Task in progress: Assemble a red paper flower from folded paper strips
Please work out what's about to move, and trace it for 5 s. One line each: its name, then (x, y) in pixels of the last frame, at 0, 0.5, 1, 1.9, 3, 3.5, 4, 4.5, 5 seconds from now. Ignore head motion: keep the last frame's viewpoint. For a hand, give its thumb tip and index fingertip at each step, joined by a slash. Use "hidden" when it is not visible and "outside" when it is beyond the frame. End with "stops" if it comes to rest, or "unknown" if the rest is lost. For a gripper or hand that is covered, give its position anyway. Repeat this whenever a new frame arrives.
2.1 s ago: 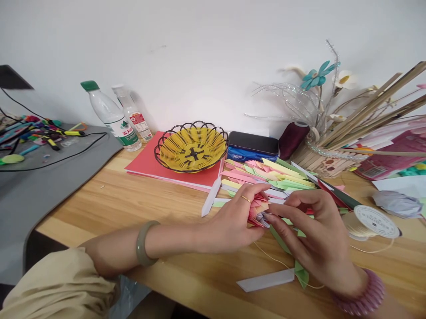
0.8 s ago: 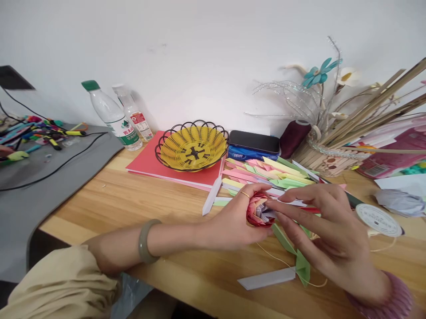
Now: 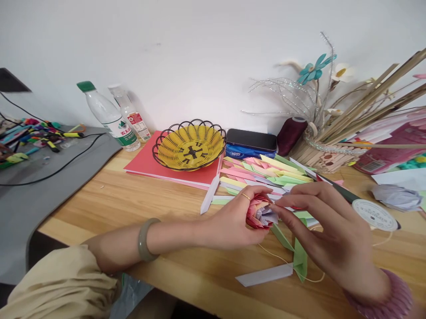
red paper flower with lavender center: (262, 213) (258, 213) (256, 210) (258, 204) stops
left hand: (272, 233)/(272, 191) (270, 236)/(271, 194) (268, 230)/(269, 191) (257, 224)/(261, 191) (258, 223)/(263, 191) (259, 218)/(260, 187) (255, 217)/(258, 185) (259, 220)/(259, 189) (254, 219)/(260, 188)
right hand: (279, 206)/(278, 205) (279, 211)/(266, 208) (282, 215)/(269, 210) (282, 206)/(269, 197) (275, 207)/(270, 204) (270, 206)/(268, 206) (272, 200)/(267, 198) (273, 206)/(261, 195) (274, 205)/(266, 202)

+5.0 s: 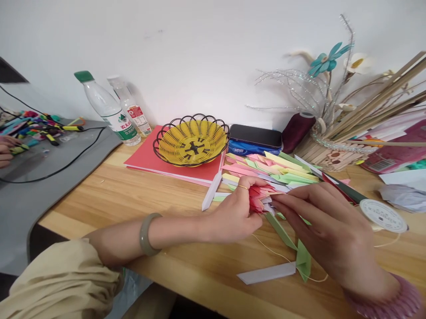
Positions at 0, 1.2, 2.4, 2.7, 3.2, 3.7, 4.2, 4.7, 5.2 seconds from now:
red paper flower with lavender center: (262, 199) (268, 202) (270, 209) (268, 208) (267, 203) (264, 202) (265, 207) (266, 206) (264, 203)
left hand: (258, 217)/(264, 185) (265, 191)/(279, 175) (257, 187)/(286, 185) (260, 190)/(284, 186) (263, 192)/(280, 189) (256, 182)/(269, 199) (260, 186)/(257, 208) (264, 184)/(265, 194) (268, 200)/(263, 202)
right hand: (280, 204)/(271, 201) (286, 200)/(278, 193) (296, 209)/(287, 206) (291, 208)/(282, 201) (284, 204)/(279, 199) (287, 201)/(284, 192) (278, 203)/(275, 202) (277, 199)/(272, 201) (275, 199)/(271, 202)

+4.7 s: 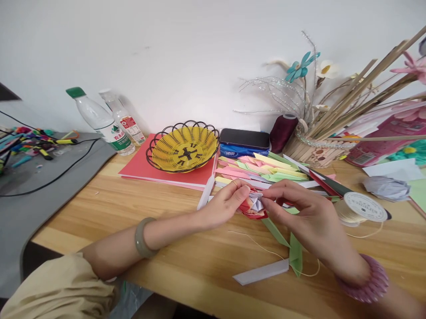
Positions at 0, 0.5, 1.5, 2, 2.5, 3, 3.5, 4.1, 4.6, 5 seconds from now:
left hand: (250, 184)/(254, 193) (255, 199)/(251, 201) (245, 197)/(245, 204) (243, 203)/(243, 208) (244, 201)/(244, 200) stops
right hand: (263, 197)/(259, 200) (263, 198)/(259, 201) (254, 200)/(253, 206) (255, 204)/(249, 203) (256, 202)/(257, 208) (255, 201)/(254, 206) (254, 202)/(254, 206) (254, 201)/(254, 205) (256, 199)/(254, 201) (255, 200)/(253, 201)

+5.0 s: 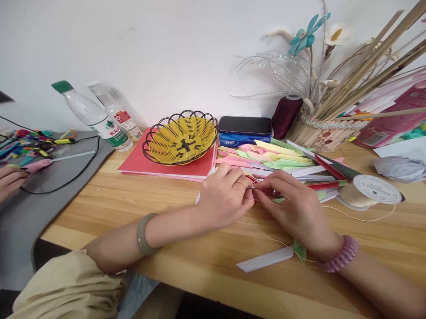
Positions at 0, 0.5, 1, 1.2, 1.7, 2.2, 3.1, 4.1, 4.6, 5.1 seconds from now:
left hand: (248, 187)/(247, 187) (246, 185)/(248, 187) (246, 186)/(247, 188) (249, 186)/(248, 185) (246, 183)/(249, 187) (248, 183)/(247, 189) (246, 185)/(247, 191) (251, 162)/(270, 174) (249, 162)/(266, 173) (259, 173)/(262, 170)
right hand: (258, 189)/(255, 190) (257, 187)/(253, 189) (256, 185)/(254, 191) (257, 186)/(254, 189) (257, 185)/(254, 191) (257, 185)/(255, 192) (252, 184)/(257, 196) (261, 181)/(262, 185) (267, 187)/(259, 182) (264, 185)/(259, 181)

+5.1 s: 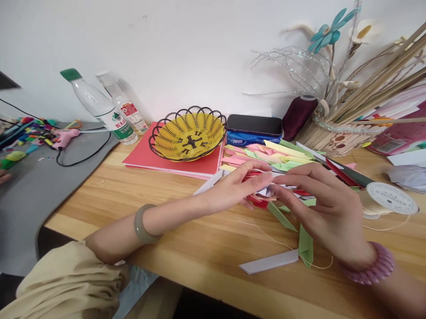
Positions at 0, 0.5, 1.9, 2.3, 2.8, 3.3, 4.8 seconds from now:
red paper flower with lavender center: (260, 191) (288, 239) (306, 253) (261, 179) (262, 196) (268, 203) (267, 203)
left hand: (271, 174)/(272, 172) (257, 202)/(275, 213) (307, 276)/(295, 238) (261, 191)/(250, 177) (254, 181)/(253, 184) (261, 197)/(263, 198) (259, 194)/(262, 198)
right hand: (275, 187)/(270, 183) (282, 183)/(277, 184) (279, 165)/(272, 162) (290, 178)/(293, 174) (272, 190)/(269, 189) (274, 194)/(269, 197) (271, 192)/(269, 198)

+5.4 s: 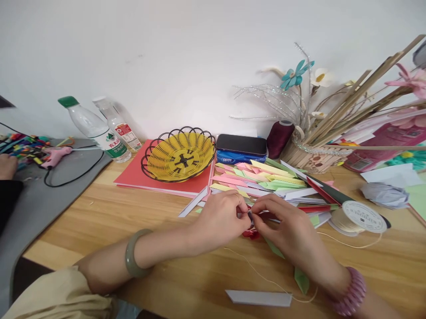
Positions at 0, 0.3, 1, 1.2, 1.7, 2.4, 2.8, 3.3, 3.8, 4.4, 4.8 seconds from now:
red paper flower with lavender center: (250, 225) (250, 225) (250, 224) (250, 224) (249, 224) (249, 222) (247, 222) (248, 223) (248, 225) (245, 223) (245, 219)
left hand: (244, 214)/(247, 218) (243, 215)/(245, 218) (242, 213)/(244, 219) (243, 215)/(244, 219) (245, 216)/(245, 216) (246, 209)/(246, 214) (243, 208)/(245, 212) (242, 203)/(243, 203) (246, 211)/(243, 217) (239, 210)/(241, 217) (225, 197)/(241, 186)
right hand: (256, 213)/(252, 218) (256, 214)/(252, 219) (254, 213)/(250, 217) (256, 215)/(251, 219) (254, 214)/(251, 218) (255, 209)/(252, 218) (255, 214)/(250, 211) (258, 216)/(250, 211) (257, 217)/(247, 212) (254, 218)/(247, 216) (268, 205)/(260, 202)

